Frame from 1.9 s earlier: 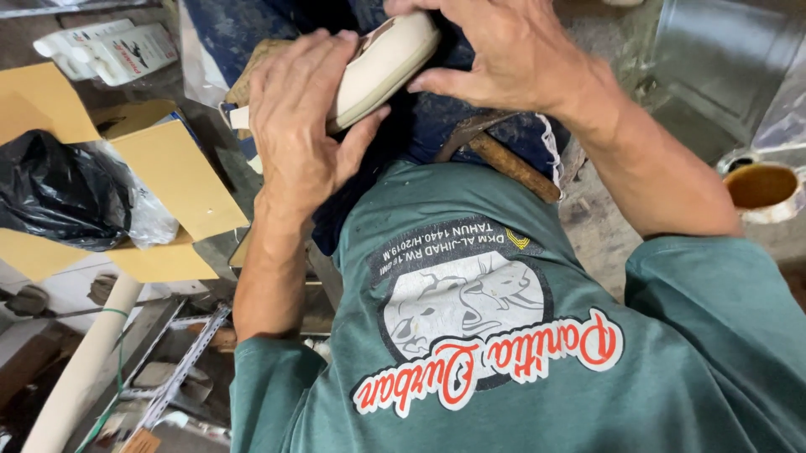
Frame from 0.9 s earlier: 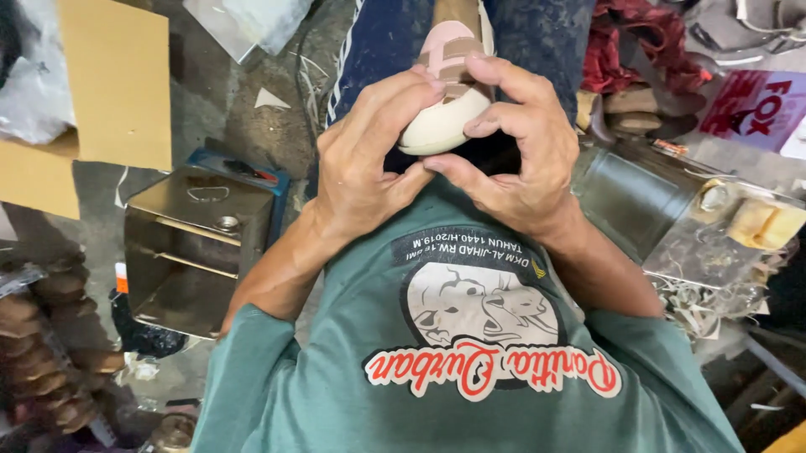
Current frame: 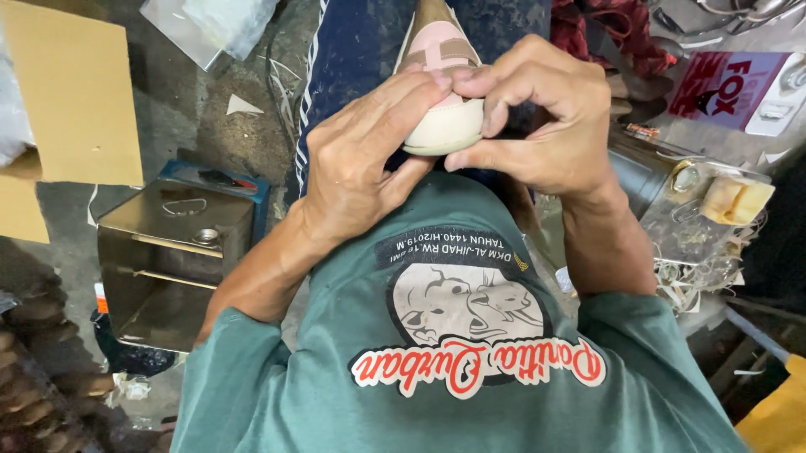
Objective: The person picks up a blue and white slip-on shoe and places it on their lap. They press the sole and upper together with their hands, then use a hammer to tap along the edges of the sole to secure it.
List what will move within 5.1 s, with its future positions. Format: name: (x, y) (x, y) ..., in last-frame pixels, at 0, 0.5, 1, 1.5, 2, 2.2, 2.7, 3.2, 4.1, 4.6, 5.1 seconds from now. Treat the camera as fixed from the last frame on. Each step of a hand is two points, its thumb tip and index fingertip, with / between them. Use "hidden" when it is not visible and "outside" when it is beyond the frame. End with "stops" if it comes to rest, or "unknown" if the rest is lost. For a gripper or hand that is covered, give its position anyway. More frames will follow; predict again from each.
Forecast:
cream and navy shoe: (440, 78) (459, 71) (454, 64) (446, 92) (378, 75) (367, 86) (366, 86) (373, 83) (381, 72) (365, 76) (381, 81)
left hand: (437, 133)/(441, 89) (484, 148)/(421, 29) (481, 147)/(417, 32) (462, 171)/(409, 65) (361, 148)/(322, 102) (363, 153)/(331, 107) (361, 145)/(328, 97) (354, 138)/(332, 96) (359, 126)/(345, 71) (358, 119)/(336, 72) (352, 116)/(337, 79)
right hand: (444, 164)/(491, 125) (495, 151)/(544, 16) (491, 147)/(549, 48) (472, 174)/(521, 51) (411, 151)/(440, 45) (372, 158)/(394, 98) (339, 153)/(365, 119) (334, 151)/(367, 123) (369, 123)/(389, 82) (349, 113)/(381, 101) (364, 126)/(371, 66)

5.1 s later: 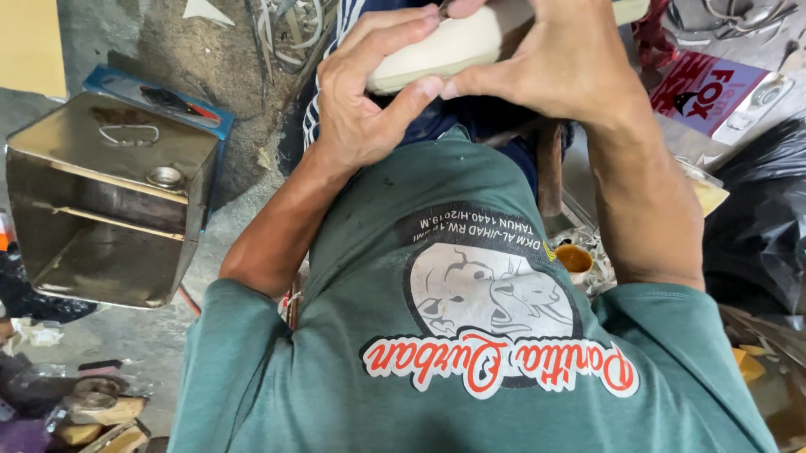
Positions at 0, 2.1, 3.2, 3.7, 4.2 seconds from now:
cream and navy shoe: (479, 38) (494, 28) (510, 26) (517, 24) (529, 20)
left hand: (436, 76)/(430, 25) (479, 71)/outside (493, 51)/outside (489, 55)/outside (500, 59)/outside

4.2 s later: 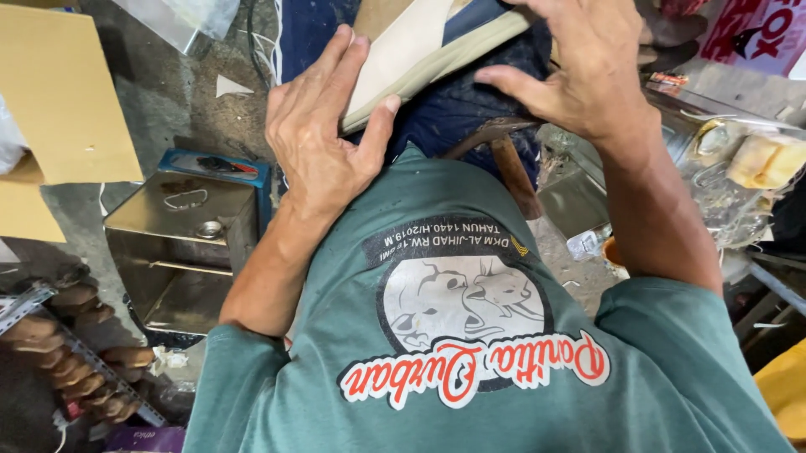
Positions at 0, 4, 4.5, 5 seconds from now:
cream and navy shoe: (405, 53) (422, 50) (430, 42) (428, 41)
left hand: (387, 95)/(364, 41) (438, 88)/outside (442, 89)/outside (444, 92)/outside
right hand: (477, 72)/outside (482, 60)/(473, 55) (486, 56)/(524, 16) (487, 50)/(522, 16)

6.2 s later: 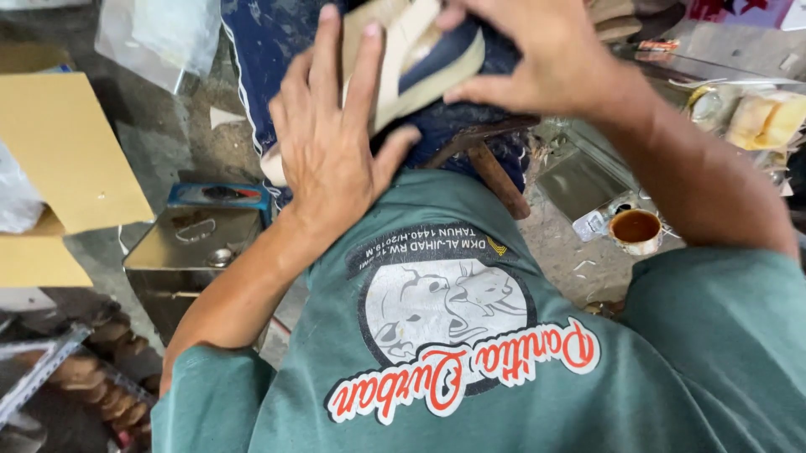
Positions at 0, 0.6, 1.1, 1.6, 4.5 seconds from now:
cream and navy shoe: (388, 78) (364, 171) (340, 187) (368, 101) (381, 52)
hammer with wooden handle: (481, 154) (481, 154) (481, 154) (481, 154) (495, 60)
left hand: (415, 120)/(358, 26) (367, 187)/(341, 99) (343, 208)/(331, 123) (358, 126)/(341, 59) (350, 24)/outside

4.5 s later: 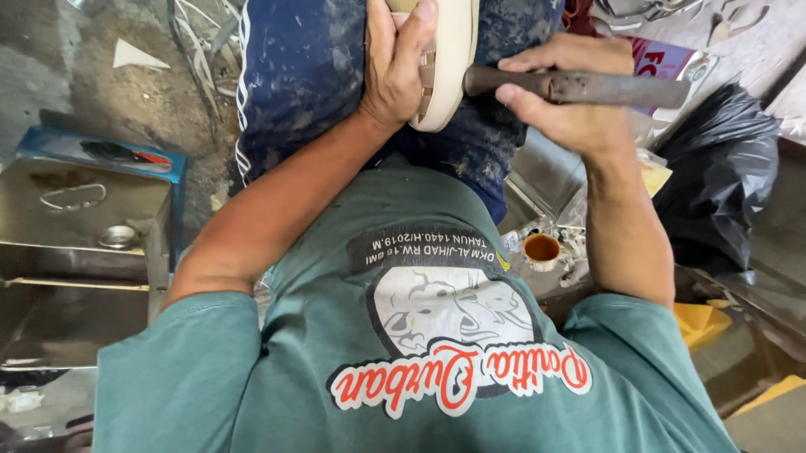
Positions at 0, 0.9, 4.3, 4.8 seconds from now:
cream and navy shoe: (441, 44) (440, 24) (426, 52) (428, 33)
hammer with wooden handle: (573, 88) (576, 74) (565, 73) (574, 43)
left hand: (422, 6)/outside (422, 16)/outside outside outside
right hand: (497, 81)/(506, 65) (507, 60)/(517, 38) (492, 46)/(505, 33) (509, 15)/(524, 7)

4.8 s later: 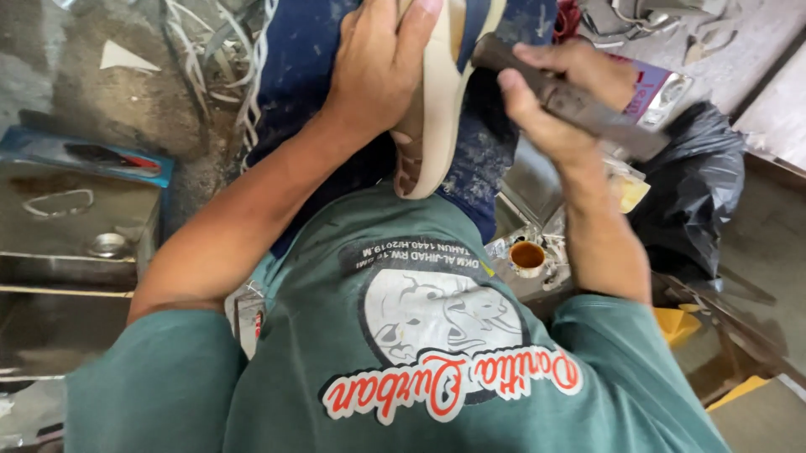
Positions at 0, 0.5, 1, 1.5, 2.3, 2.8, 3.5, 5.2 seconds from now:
cream and navy shoe: (437, 78) (443, 84) (441, 75) (444, 65) (444, 51) (445, 68) hidden (513, 93)
hammer with wooden handle: (569, 98) (565, 112) (592, 77) (586, 90) (641, 37) (630, 90) (617, 154) (633, 100)
left hand: (424, 4)/outside (430, 10)/outside (430, 3)/outside (435, 6)/outside outside (446, 26)/outside unknown
right hand: (512, 70)/(525, 61) (514, 81)/(533, 59) (514, 53)/(533, 40) (529, 57)/(548, 41) (565, 24)/(579, 1) unknown

